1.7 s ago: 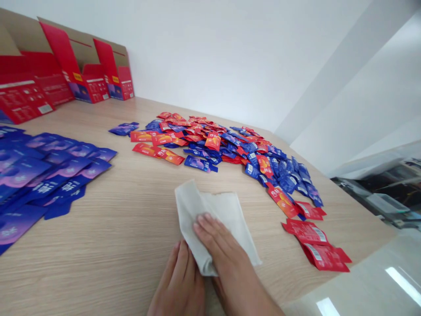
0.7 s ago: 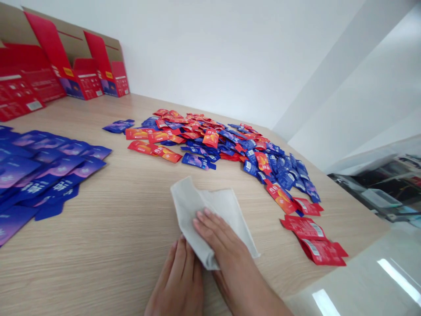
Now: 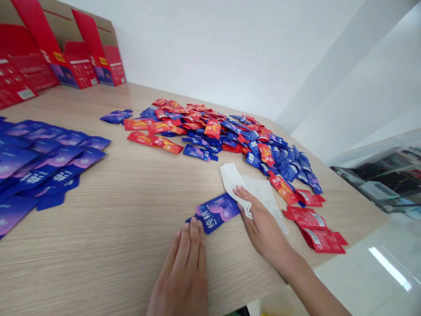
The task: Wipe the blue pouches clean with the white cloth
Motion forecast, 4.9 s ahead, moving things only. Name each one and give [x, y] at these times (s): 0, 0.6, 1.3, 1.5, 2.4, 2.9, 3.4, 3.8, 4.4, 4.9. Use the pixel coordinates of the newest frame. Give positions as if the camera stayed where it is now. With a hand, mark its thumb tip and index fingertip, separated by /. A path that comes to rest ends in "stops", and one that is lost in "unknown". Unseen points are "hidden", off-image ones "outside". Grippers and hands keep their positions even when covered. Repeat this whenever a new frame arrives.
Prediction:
white cloth: [253, 195] [223, 206] [251, 190] [254, 192] [240, 207] [219, 209] [220, 207] [231, 208] [213, 209] [215, 209]
blue pouch: [214, 213] [206, 219] [215, 205] [219, 201] [209, 218] [187, 218] [187, 217] [205, 217] [195, 219] [186, 220]
left hand: [192, 272]/[201, 232] [200, 273]/[206, 232] [203, 219]/[205, 208] [200, 213]/[203, 212] [198, 267]/[203, 229] [200, 266]/[201, 232] [199, 266]/[201, 229] [198, 264]/[202, 231] [200, 263]/[206, 235] [200, 261]/[203, 230]
right hand: [240, 215]/[229, 192] [230, 235]/[211, 205] [254, 199]/[244, 190] [259, 197]/[249, 190] [236, 231]/[223, 206] [216, 240]/[197, 210] [219, 239]/[201, 210] [230, 233]/[216, 203] [221, 241]/[201, 210] [222, 241]/[201, 211]

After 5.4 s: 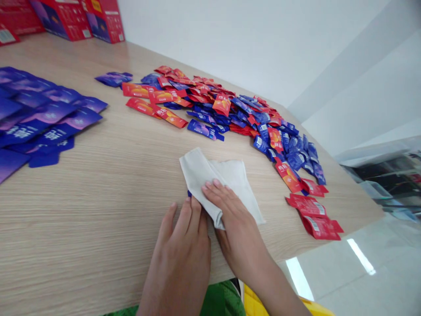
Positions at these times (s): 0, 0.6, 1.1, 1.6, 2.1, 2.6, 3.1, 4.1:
white cloth: [221, 183] [247, 182] [256, 186] [261, 186] [258, 187] [249, 186] [219, 187] [258, 187]
blue pouch: [190, 194] [215, 193] [217, 192] [218, 190] [217, 189] [215, 191] [190, 196] [216, 189]
right hand: [225, 215]/[208, 187] [239, 203]/[230, 181] [243, 203]/[237, 182] [243, 199]/[238, 179] [243, 202]/[237, 177] [235, 205]/[228, 178] [225, 213]/[211, 186] [242, 195]/[238, 178]

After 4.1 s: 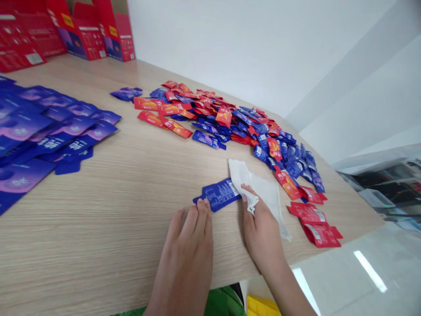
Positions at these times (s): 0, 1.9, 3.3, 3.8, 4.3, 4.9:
white cloth: [259, 193] [253, 197] [251, 198] [250, 197] [251, 197] [245, 199]
blue pouch: [220, 195] outside hidden hidden hidden hidden
left hand: [199, 233]/[208, 205] outside [80, 145]/[72, 123] [84, 144]/[81, 125] [70, 140]/[68, 122] [93, 153]/[92, 140]
right hand: [244, 200]/[240, 185] [243, 207]/[243, 191] [238, 212]/[234, 194] [238, 213]/[233, 193] [238, 212]/[232, 194] [228, 229]/[226, 195]

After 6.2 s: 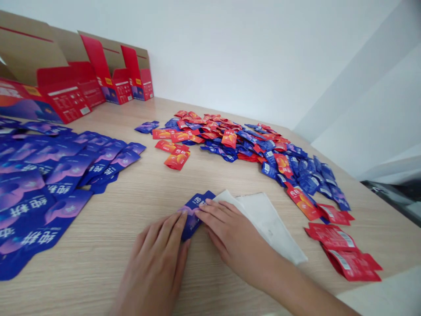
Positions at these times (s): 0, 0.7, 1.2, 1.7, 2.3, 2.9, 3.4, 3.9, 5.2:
white cloth: [263, 223] [257, 225] [273, 215] [226, 222] [233, 223] [256, 224] [244, 221] [241, 223] [245, 219]
blue pouch: [193, 213] [195, 222] [214, 232] [211, 237] [207, 241] [218, 234] [217, 237] hidden [216, 232]
left hand: [186, 242]/[191, 217] [190, 238]/[198, 212] [205, 240]/[201, 215] unknown
right hand: [211, 230]/[193, 217] [264, 254]/[254, 233] [269, 232]/[267, 234] [236, 256]/[211, 221] [231, 258]/[213, 220] [247, 249]/[231, 216] [242, 254]/[223, 219] [235, 259]/[212, 221] [241, 245]/[223, 215]

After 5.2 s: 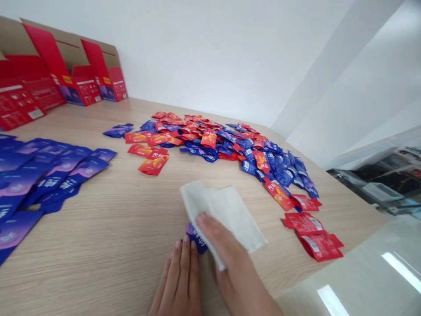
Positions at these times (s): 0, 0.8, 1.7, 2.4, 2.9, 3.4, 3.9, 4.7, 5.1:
white cloth: [222, 219] [243, 209] [230, 209] [241, 212] [227, 216] [215, 224] [216, 223] [231, 215] [226, 214]
blue pouch: [197, 237] [206, 228] [201, 233] [206, 228] [202, 233] [184, 245] [185, 243] [202, 231] [201, 233]
left hand: [186, 281]/[195, 247] [199, 277]/[198, 246] [191, 287]/[196, 252] [194, 282]/[195, 250] [190, 285]/[195, 251] [193, 293]/[196, 253] [193, 300]/[197, 253] stops
right hand: [223, 246]/[202, 218] [236, 233]/[219, 206] [215, 231]/[204, 212] [223, 225]/[214, 205] [216, 232]/[204, 212] [209, 244]/[192, 223] [208, 248]/[189, 225] [220, 231]/[207, 211] [216, 234]/[203, 213]

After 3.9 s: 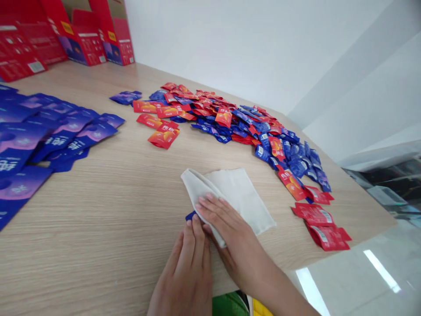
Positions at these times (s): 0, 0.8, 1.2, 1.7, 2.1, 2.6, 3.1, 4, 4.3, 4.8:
white cloth: [228, 202] [244, 196] [238, 194] [226, 199] [247, 191] [251, 186] [262, 187] [266, 200] [223, 199] [224, 208]
blue pouch: [193, 217] [210, 208] [209, 210] [201, 217] [213, 208] [217, 203] [214, 199] [212, 203] [189, 206] [180, 201]
left hand: [199, 267]/[204, 227] [195, 268]/[204, 227] [197, 267]/[204, 229] [197, 267]/[206, 226] [199, 266]/[206, 226] [204, 222]/[201, 199] [196, 197]/[201, 199] [184, 254]/[191, 218] stops
right hand: [216, 224]/[200, 200] [230, 210]/[218, 189] [226, 212]/[215, 190] [222, 219]/[207, 198] [233, 205]/[223, 185] [241, 196]/[232, 184] [277, 187]/[261, 183] [242, 203]/[237, 186] [203, 219]/[193, 195] [194, 222]/[188, 194]

